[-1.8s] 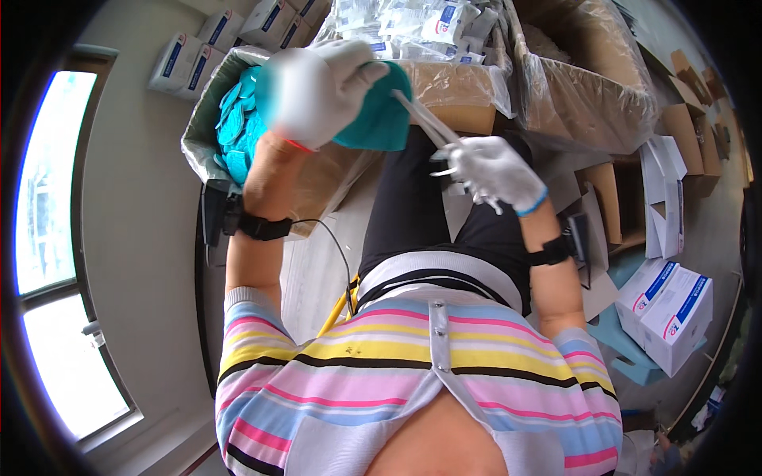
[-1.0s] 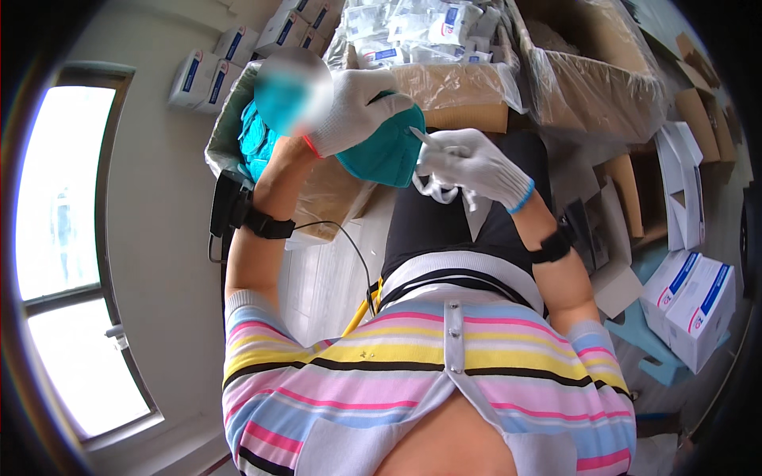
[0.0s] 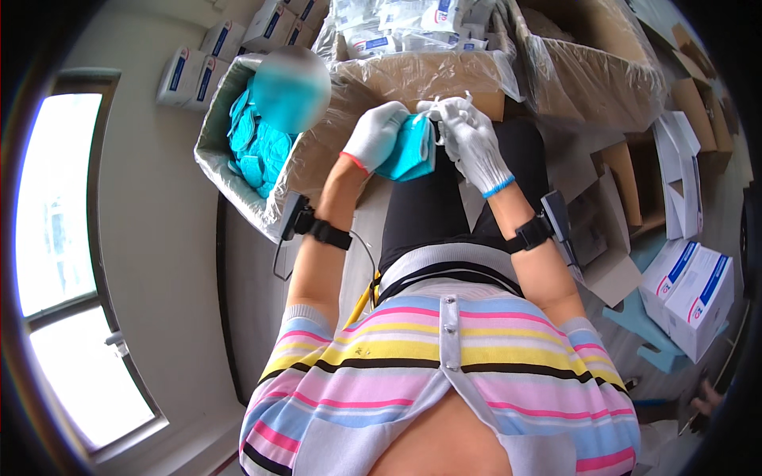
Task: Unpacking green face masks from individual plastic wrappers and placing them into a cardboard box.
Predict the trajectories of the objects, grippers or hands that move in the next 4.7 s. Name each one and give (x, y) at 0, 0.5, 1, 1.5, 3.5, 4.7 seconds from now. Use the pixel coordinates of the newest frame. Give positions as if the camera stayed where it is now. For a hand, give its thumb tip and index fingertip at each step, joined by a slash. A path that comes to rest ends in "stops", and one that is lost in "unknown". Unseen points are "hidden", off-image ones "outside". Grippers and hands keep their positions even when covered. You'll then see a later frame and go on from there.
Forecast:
green folded face mask: (408, 149) (389, 149) (432, 178) (413, 165) hidden hidden
bunch of white elastic straps: (448, 129) (459, 146) (452, 192) (491, 250) (445, 138) (472, 133)
left hand: (402, 118)/(409, 121) (398, 108)/(390, 122) (424, 144)/(420, 148) (397, 147)/(397, 153) (417, 135)/(438, 142) (451, 147)/(461, 162)
right hand: (444, 103)/(427, 111) (442, 127)/(440, 147) (442, 141)/(443, 158) (506, 210)/(506, 233) (462, 101)/(418, 118) (499, 85)/(456, 93)

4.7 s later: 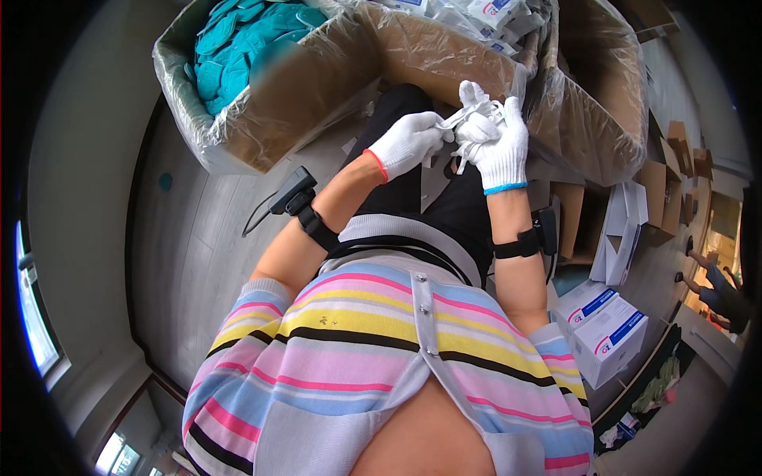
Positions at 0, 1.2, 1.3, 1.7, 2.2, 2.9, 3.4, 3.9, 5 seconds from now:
bunch of white elastic straps: (473, 125) (401, 131) (407, 113) (411, 119) (427, 120) (396, 102) (398, 98) (340, 100) (377, 81)
left hand: (449, 130)/(450, 146) (408, 134)/(427, 146) (414, 121)/(426, 129) (427, 140)/(434, 123) (420, 113)/(438, 108) (405, 99)/(411, 102) (408, 92)/(416, 100) (357, 84)/(361, 92) (369, 66)/(386, 73)
right hand: (516, 96)/(477, 84) (481, 106)/(479, 114) (471, 115)/(454, 129) (425, 124)/(408, 131) (433, 132)/(417, 150) (421, 151)/(417, 164) (416, 143)/(415, 160) (411, 162)/(409, 179) (411, 140)/(406, 157)

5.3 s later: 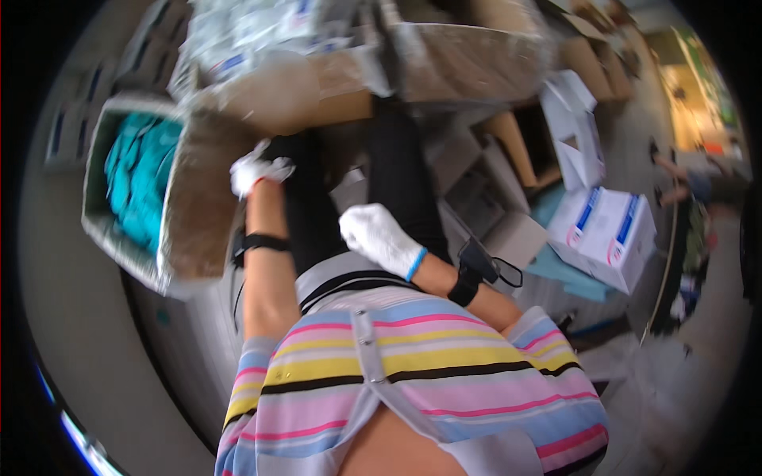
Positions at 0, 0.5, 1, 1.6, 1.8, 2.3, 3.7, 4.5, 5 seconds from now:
bunch of white elastic straps: (264, 164) (212, 185) (325, 127) hidden hidden hidden hidden hidden hidden
left hand: (233, 156)/(241, 152) (183, 177)/(195, 187) (306, 75)/(304, 96) outside outside (222, 187)/(224, 176) (242, 246)/(242, 237) (244, 242)/(245, 233) (249, 235)/(250, 228)
right hand: (332, 232)/(337, 244) (508, 144)/(494, 136) (485, 162)/(486, 169) (460, 182)/(458, 184) (449, 164)/(446, 167) (405, 156)/(396, 156) (454, 191)/(456, 182) (477, 180)/(479, 182) (514, 157)/(513, 142)

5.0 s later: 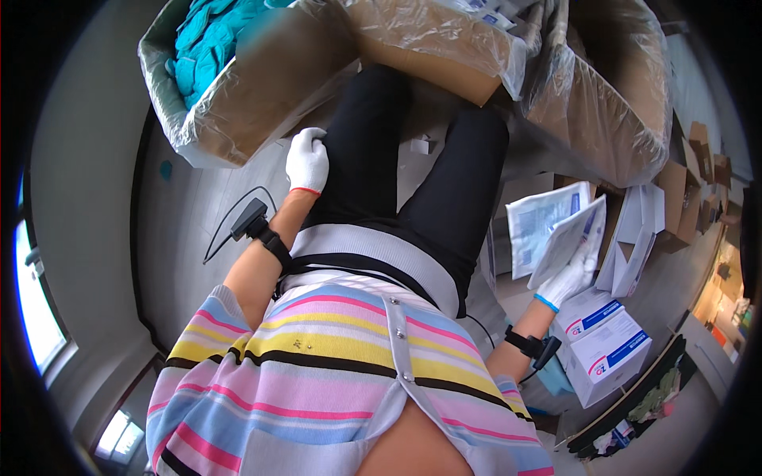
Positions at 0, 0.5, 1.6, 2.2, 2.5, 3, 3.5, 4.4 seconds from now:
white printed plastic mask wrapper: (569, 242) (414, 157) (423, 212) (438, 210) (422, 193) (429, 197) (435, 205) (389, 201)
white printed plastic mask wrapper: (538, 223) (366, 135) (368, 141) (368, 141) (368, 141) (368, 141) (368, 141) (412, 154)
green face mask with white straps: hidden hidden hidden (424, 181) (404, 161) (411, 167) (282, 133) (376, 170)
left hand: (314, 139)/(319, 133) (329, 113)/(334, 104) (438, 178)/(446, 174) (322, 221)/(319, 214) (376, 165)/(382, 132) (401, 152)/(406, 141) (273, 89)/(287, 79) (390, 124)/(387, 118)
right hand: (583, 242)/(589, 229) (460, 163)/(459, 172) (453, 146)/(449, 159) (491, 133)/(486, 146) (459, 135)/(459, 144) (460, 131)/(455, 145) (420, 152)/(426, 149) (401, 116)/(404, 117)

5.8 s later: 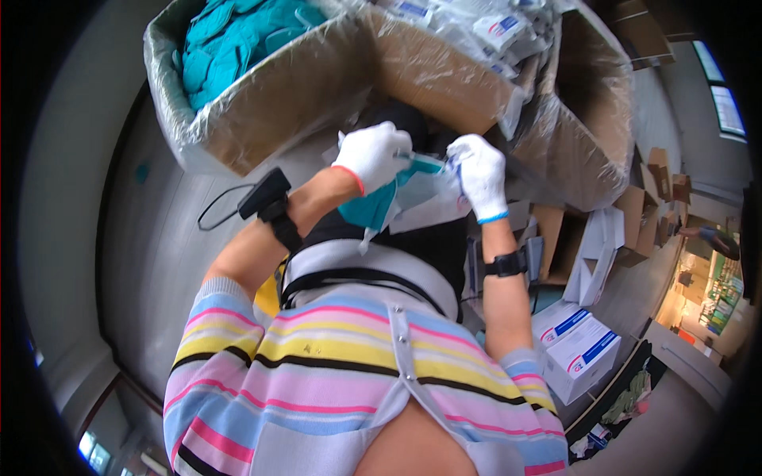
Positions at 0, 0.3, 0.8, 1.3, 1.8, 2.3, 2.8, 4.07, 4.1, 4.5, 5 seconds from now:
white printed plastic mask wrapper: (429, 211) (444, 205) hidden hidden hidden hidden hidden hidden hidden hidden hidden
white printed plastic mask wrapper: (429, 187) (439, 173) hidden hidden hidden hidden hidden hidden hidden hidden hidden
green face mask with white straps: (369, 207) (339, 156) (307, 191) (337, 203) (399, 136) (419, 173) (432, 150) (415, 164) (410, 162) (412, 135) (444, 149)
green face mask with white straps: (419, 168) (372, 90) (333, 127) (386, 160) (448, 187) (434, 195) (442, 172) (459, 147) (455, 144) (494, 156) (476, 124)
left hand: (401, 162)/(403, 154) (331, 96)/(330, 98) (297, 135)/(297, 140) (354, 142)/(351, 145) (409, 67)/(413, 78) (457, 88)/(456, 83) (438, 151)/(425, 142) (405, 142)/(405, 128) (398, 141)/(400, 127) (383, 145)/(380, 134) (418, 148)/(429, 99)
right hand: (464, 152)/(454, 149) (477, 149)/(473, 148) (582, 6)/(573, 20) (392, 145)/(397, 142) (475, 166)/(460, 173) (442, 175)/(434, 162) (451, 169)/(446, 153) (482, 154)/(468, 153) (484, 153)/(470, 152) (526, 167)/(514, 162) (491, 142)/(471, 135)

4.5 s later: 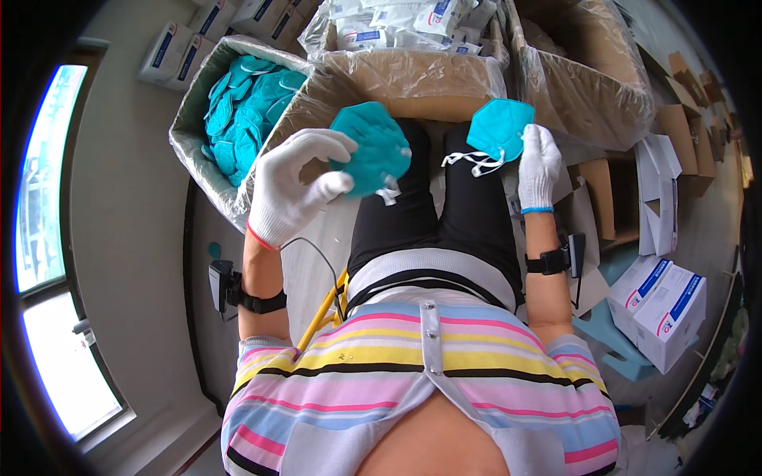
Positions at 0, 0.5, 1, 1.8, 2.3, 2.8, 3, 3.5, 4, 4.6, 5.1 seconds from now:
green face mask with white straps: (369, 148) (423, 144) (405, 180) (419, 167) (411, 160) (368, 125) (375, 130) (366, 168) (361, 180) stops
green face mask with white straps: (500, 129) (449, 108) (465, 115) (431, 149) (418, 149) (372, 121) (380, 127) (369, 165) (363, 179) stops
left hand: (347, 166)/(343, 158) (398, 153)/(389, 109) (373, 175)/(395, 171) (396, 158)/(392, 130) (395, 142)/(391, 132) (350, 106)/(345, 107) (354, 111)/(351, 111) (352, 155)/(348, 157) (441, 158)/(445, 153) (432, 158)/(432, 161) (429, 154)/(430, 158)
right hand: (532, 125)/(523, 125) (470, 117)/(450, 120) (503, 106)/(492, 108) (447, 133)/(435, 145) (424, 156)/(427, 146) (490, 151)/(490, 167) (515, 164)/(517, 179) (478, 152)/(474, 170) (446, 151)/(438, 170) (430, 169)/(435, 158) (448, 152)/(447, 154)

